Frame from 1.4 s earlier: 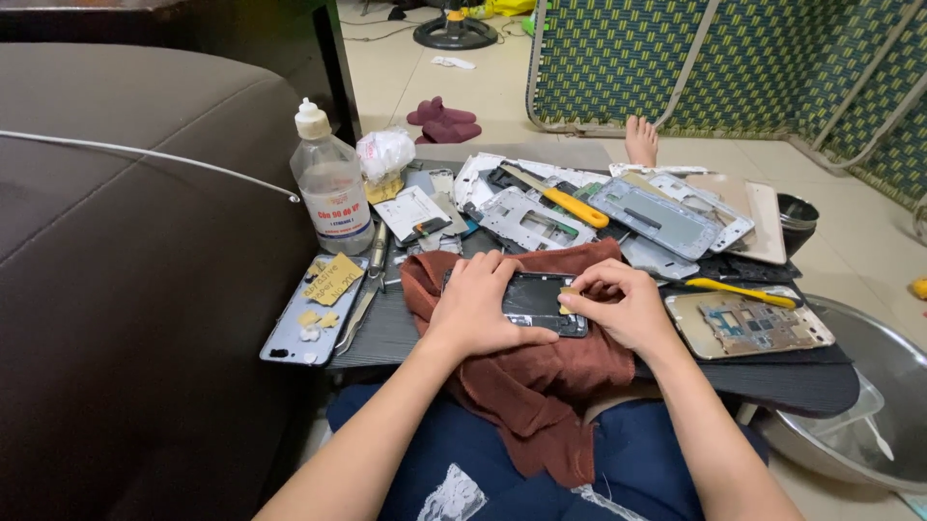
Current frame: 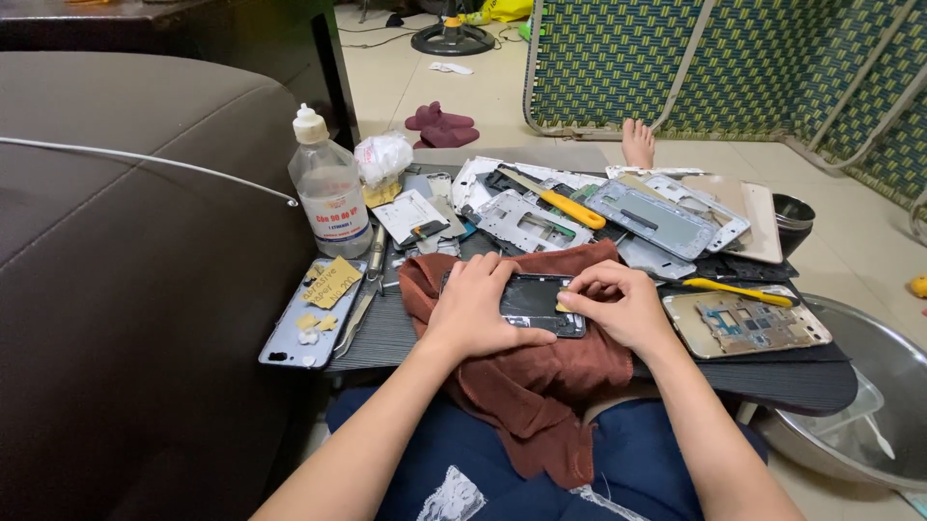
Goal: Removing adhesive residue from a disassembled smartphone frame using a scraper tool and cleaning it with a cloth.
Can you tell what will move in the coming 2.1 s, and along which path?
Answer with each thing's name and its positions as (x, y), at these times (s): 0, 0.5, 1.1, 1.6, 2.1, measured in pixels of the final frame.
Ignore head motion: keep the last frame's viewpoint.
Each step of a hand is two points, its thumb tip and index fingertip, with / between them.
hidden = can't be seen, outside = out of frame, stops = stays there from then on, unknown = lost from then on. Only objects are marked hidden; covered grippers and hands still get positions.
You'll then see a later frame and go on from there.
small yellow scraper piece: (563, 302) (564, 305) (556, 287) (548, 286) (558, 287)
right hand: (563, 305)/(570, 294) (566, 307)/(573, 298) (554, 286)/(559, 278) (544, 282)/(552, 277) (559, 284)/(561, 278)

